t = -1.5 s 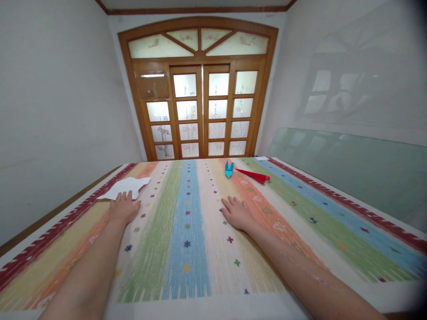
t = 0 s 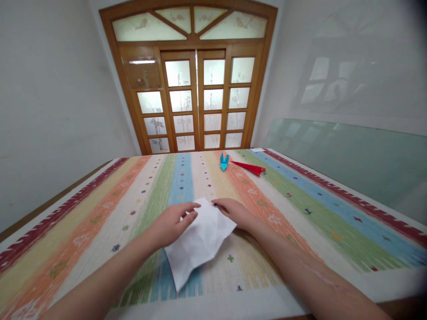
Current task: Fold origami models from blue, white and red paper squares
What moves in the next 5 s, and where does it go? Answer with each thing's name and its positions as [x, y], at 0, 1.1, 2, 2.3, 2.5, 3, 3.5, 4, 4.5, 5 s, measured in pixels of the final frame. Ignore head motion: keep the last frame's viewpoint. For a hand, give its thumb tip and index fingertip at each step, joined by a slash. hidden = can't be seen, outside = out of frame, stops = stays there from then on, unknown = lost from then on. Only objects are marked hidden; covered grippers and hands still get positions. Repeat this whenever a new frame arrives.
white creased paper square: [199, 238] [202, 252] [192, 217] [194, 213] [193, 211] [201, 208] [199, 205] [198, 207] [196, 205] [190, 210]
left hand: [196, 214]/[201, 209] [188, 224]/[189, 224] [176, 205]/[177, 209] [175, 204]/[174, 203] [173, 203]/[170, 197] [172, 205]/[170, 201] [178, 209]/[178, 204] [181, 212]/[181, 207] [175, 207]/[175, 202] [169, 202]/[172, 201]
right hand: [219, 209]/[212, 203] [212, 218]/[206, 208] [212, 213]/[210, 209] [214, 208]/[211, 203] [215, 205]/[214, 194] [223, 196]/[225, 184] [225, 201]/[216, 200] [224, 198]/[218, 196] [224, 196]/[218, 194] [217, 202]/[217, 203]

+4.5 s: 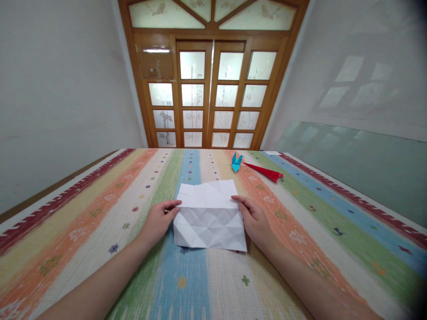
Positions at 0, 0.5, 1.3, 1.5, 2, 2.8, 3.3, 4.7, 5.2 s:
white creased paper square: [209, 213] [204, 220] [204, 230] [210, 236] [203, 238] [202, 239] [204, 238] stops
left hand: [181, 208]/[181, 202] [176, 203]/[179, 202] [179, 213]/[182, 205] [194, 239]/[202, 228] [196, 243]/[201, 223] [198, 240]/[204, 225] [203, 254]/[204, 224] [206, 254]/[208, 255] [204, 258]/[208, 253]
right hand: [238, 202]/[232, 199] [230, 209]/[229, 209] [226, 214]/[223, 205] [224, 221]/[219, 205] [219, 248]/[207, 239] [218, 253]/[213, 258] [221, 252]/[217, 251] [221, 249]/[216, 248] [220, 248]/[220, 242]

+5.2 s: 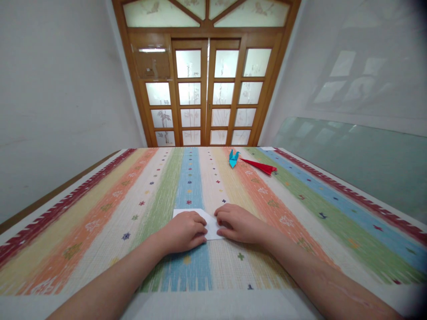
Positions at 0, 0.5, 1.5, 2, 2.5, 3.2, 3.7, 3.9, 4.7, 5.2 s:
white creased paper square: [206, 222] [204, 215] [200, 205] [195, 201] [194, 198] [192, 209] [210, 212] [210, 212] [197, 225] [197, 234]
left hand: [206, 240]/[209, 237] [203, 229]/[207, 230] [197, 220]/[204, 221] [202, 217]/[204, 218] [208, 201]/[201, 216] [192, 204]/[194, 206] [192, 215]/[199, 216] [194, 213]/[198, 214] [198, 203]/[198, 212] [200, 211]/[200, 212]
right hand: [220, 232]/[219, 227] [218, 224]/[219, 222] [219, 216]/[212, 208] [219, 220]/[207, 212] [218, 221]/[205, 208] [217, 207]/[211, 203] [234, 191]/[220, 193] [223, 201]/[219, 197] [223, 224]/[207, 220] [221, 226]/[205, 225]

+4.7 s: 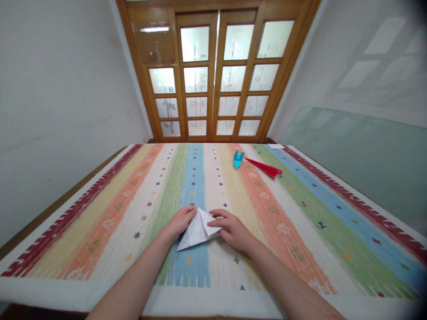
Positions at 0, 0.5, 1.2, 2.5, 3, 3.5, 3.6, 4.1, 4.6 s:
white creased paper square: [199, 230] [199, 237] [201, 233] [199, 224] [204, 229] [207, 228] [209, 218] [211, 222] [207, 231]
left hand: [200, 210]/[200, 217] [202, 217]/[202, 216] [198, 211]/[201, 211] [195, 205]/[195, 201] [204, 215]/[202, 212] [212, 222]/[214, 220] [208, 217]/[212, 216] [205, 212]/[210, 216] [208, 220]/[210, 214]
right hand: [223, 230]/[208, 226] [220, 232]/[206, 230] [218, 219]/[213, 209] [219, 212]/[222, 219] [214, 227]/[211, 210] [217, 218]/[216, 219] [219, 213]/[217, 214] [217, 213]/[217, 218] [215, 217]/[214, 222]

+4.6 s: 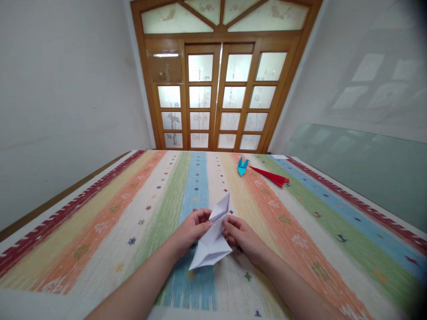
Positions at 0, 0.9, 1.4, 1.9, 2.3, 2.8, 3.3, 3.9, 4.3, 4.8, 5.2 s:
white creased paper square: [213, 237] [212, 227] [218, 218] [222, 213] [217, 215] [213, 217] [218, 223] [214, 239] [218, 241] [214, 220] [219, 227]
left hand: [215, 223]/[216, 217] [209, 217]/[207, 211] [212, 223]/[217, 224] [215, 236]/[228, 220] [212, 234]/[229, 227] [218, 242]/[232, 225] [216, 243]/[225, 237] [198, 202]/[202, 203] [215, 225]/[218, 225] [206, 209]/[207, 211] [210, 220]/[206, 223]
right hand: [222, 220]/[220, 228] [224, 220]/[223, 226] [227, 216]/[224, 218] [234, 210]/[230, 210] [231, 212]/[226, 209] [226, 214]/[216, 217] [228, 214]/[224, 215] [224, 220]/[222, 225] [223, 219]/[222, 221] [220, 220]/[218, 226] [225, 218]/[226, 222]

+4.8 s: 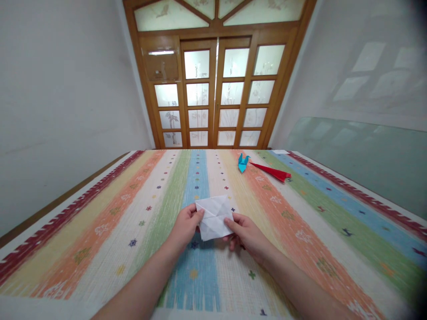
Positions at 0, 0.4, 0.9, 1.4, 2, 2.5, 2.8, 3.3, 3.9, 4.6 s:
white creased paper square: [215, 218] [221, 225] [219, 221] [212, 222] [212, 226] [219, 228] [217, 226] [221, 230] [220, 236] [219, 251]
left hand: [207, 208]/[208, 209] [211, 218]/[207, 222] [211, 217]/[208, 215] [205, 211]/[203, 205] [200, 203]/[205, 211] [212, 217]/[214, 213] [209, 216]/[208, 203] [209, 216]/[212, 211] [211, 218]/[218, 214] [218, 224]/[216, 229]
right hand: [222, 218]/[219, 224] [226, 216]/[227, 220] [225, 220]/[223, 215] [228, 215]/[224, 206] [224, 221]/[222, 216] [228, 215]/[231, 222] [226, 217]/[227, 207] [228, 214]/[228, 209] [226, 218]/[226, 219] [220, 227]/[223, 228]

